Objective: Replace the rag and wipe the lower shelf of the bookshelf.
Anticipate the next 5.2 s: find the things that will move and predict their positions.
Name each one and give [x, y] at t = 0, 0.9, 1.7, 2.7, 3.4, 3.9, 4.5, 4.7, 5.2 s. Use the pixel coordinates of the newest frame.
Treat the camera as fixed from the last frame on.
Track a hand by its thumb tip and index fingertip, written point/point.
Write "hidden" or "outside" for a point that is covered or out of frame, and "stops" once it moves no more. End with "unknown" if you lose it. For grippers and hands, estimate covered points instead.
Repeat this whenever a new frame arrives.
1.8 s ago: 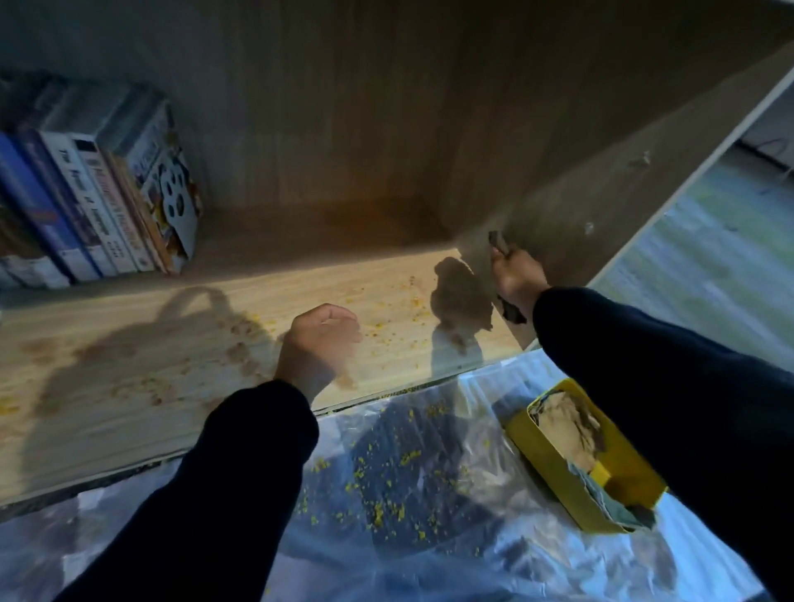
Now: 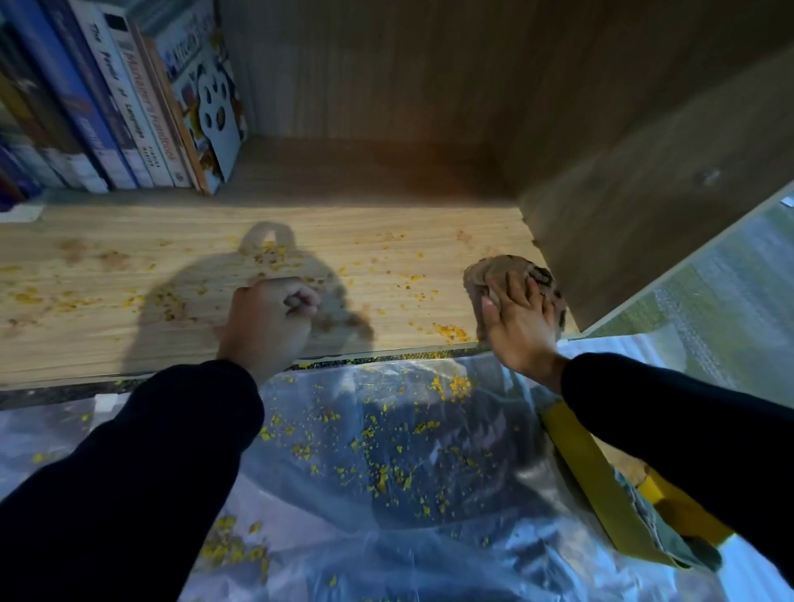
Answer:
brown plaid rag: [511, 288] [514, 222] [373, 301] [388, 233] [289, 362] [399, 261] [273, 232] [225, 287] [258, 281]
left hand: [299, 308]/[314, 307] [278, 303]/[300, 291] [270, 304]/[289, 302] [241, 359]/[210, 384] [217, 411]/[194, 434] [196, 402]/[144, 415] [166, 360]/[167, 392] [172, 382]/[176, 398] [45, 404]/[42, 424]
right hand: [488, 297]/[490, 275] [518, 214]/[512, 232] [364, 329]/[346, 319] [358, 220]/[378, 216] [301, 388]/[279, 378] [403, 203]/[384, 244] [228, 226]/[234, 223] [197, 308]/[198, 302] [269, 213]/[223, 233]

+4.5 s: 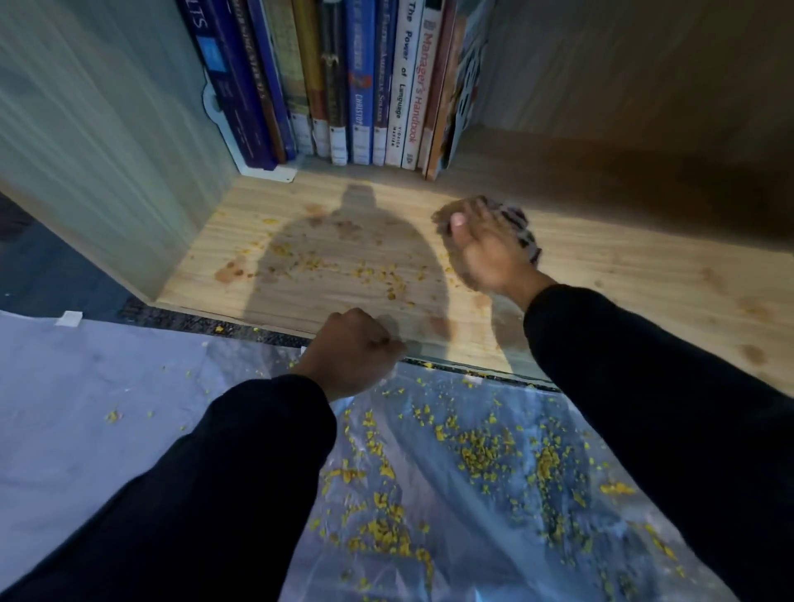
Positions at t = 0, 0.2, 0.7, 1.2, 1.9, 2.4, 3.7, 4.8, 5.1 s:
brown plaid rag: [499, 230] [453, 279] [503, 282] [463, 222] [378, 289] [384, 212] [402, 209] [327, 233] [229, 201]
left hand: [399, 339]/[383, 368] [391, 360]/[392, 377] [289, 348]/[292, 367] [260, 327]/[266, 336] [117, 281]/[109, 276] [89, 239]/[92, 254] [87, 237]/[91, 259] [89, 239]/[94, 257] [97, 245]/[98, 262]
right hand: [461, 216]/[456, 212] [431, 295]/[417, 286] [543, 213]/[481, 225] [431, 196]/[436, 204] [406, 251]/[359, 255] [347, 187]/[340, 205] [438, 165]/[392, 177] [343, 175]/[319, 216] [233, 170]/[240, 196]

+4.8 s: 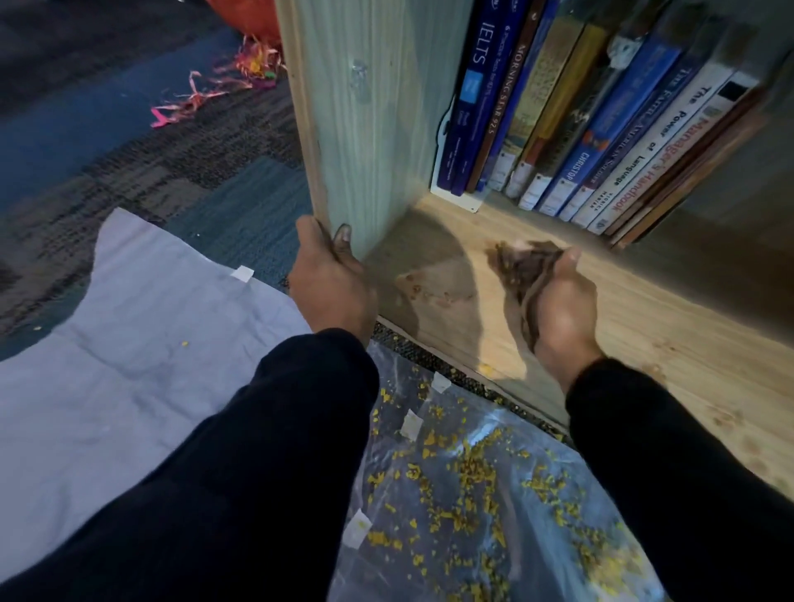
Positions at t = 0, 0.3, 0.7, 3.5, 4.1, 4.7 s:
brown plaid rag: [527, 283] [430, 218] [420, 305] outside outside outside
left hand: [332, 227]/[325, 243] [332, 233]/[326, 248] [335, 231]/[324, 246] outside unknown
right hand: [576, 236]/[520, 263] [451, 194]/[435, 215] [411, 305]/[410, 334] outside outside outside

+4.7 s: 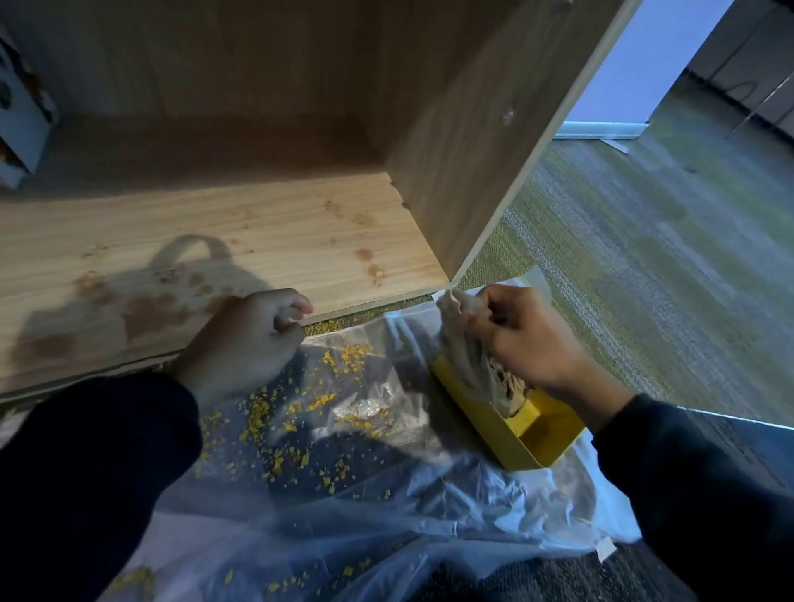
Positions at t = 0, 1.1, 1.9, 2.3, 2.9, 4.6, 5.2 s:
green rag with orange pattern: [466, 341] [339, 220] [361, 232] [376, 243] [365, 207] [271, 278] [311, 222]
left hand: [303, 324]/[321, 312] [286, 259]/[293, 252] [297, 227]/[305, 222] [282, 220]/[293, 214] [229, 227]/[238, 222] [133, 369]/[124, 270] [118, 374]/[115, 249]
right hand: [459, 311]/[477, 329] [328, 216]/[344, 231] [337, 243]/[339, 212] [366, 261]/[360, 231] [355, 209]/[363, 187] [249, 313]/[245, 282] [291, 228]/[301, 206]

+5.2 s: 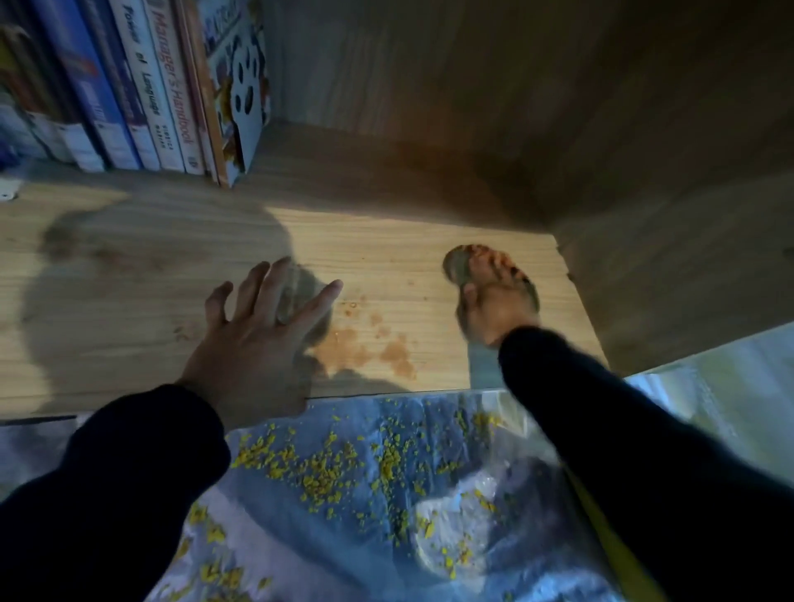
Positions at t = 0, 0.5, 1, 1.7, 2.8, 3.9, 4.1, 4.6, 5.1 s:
green rag with orange pattern: [486, 279] [515, 262] [440, 320] [411, 345] [378, 350] [373, 357] [431, 364] [415, 375] [355, 380]
left hand: [303, 407]/[332, 283] [309, 408]/[325, 276] [289, 405]/[212, 419] unknown
right hand: [469, 283]/[475, 258] [494, 268]/[503, 251] [417, 335]/[409, 305] [400, 368]/[379, 333] [373, 328]/[378, 336] [364, 338]/[373, 347] [423, 347]/[432, 358] [414, 355]/[421, 367] [348, 354]/[356, 362]

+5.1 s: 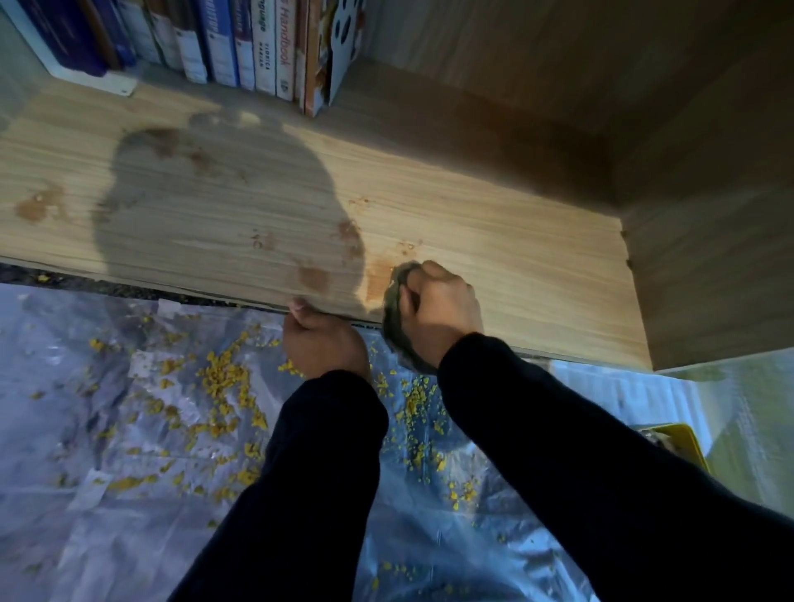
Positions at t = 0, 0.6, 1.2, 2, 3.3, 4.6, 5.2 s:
green rag with orange pattern: [403, 313] [392, 315] [370, 280] [339, 219] [386, 246] [289, 264] [232, 290]
left hand: [287, 302]/[306, 305] [289, 300]/[310, 303] [288, 301]/[312, 304] [288, 302]/[320, 308] [288, 293]/[325, 302] [155, 270]/[206, 275] [143, 269]/[206, 288]
right hand: [401, 287]/[406, 297] [395, 296]/[402, 301] [365, 266]/[371, 267] [337, 199]/[346, 199] [380, 227]/[393, 236] [290, 254]/[294, 262] [218, 269]/[228, 277]

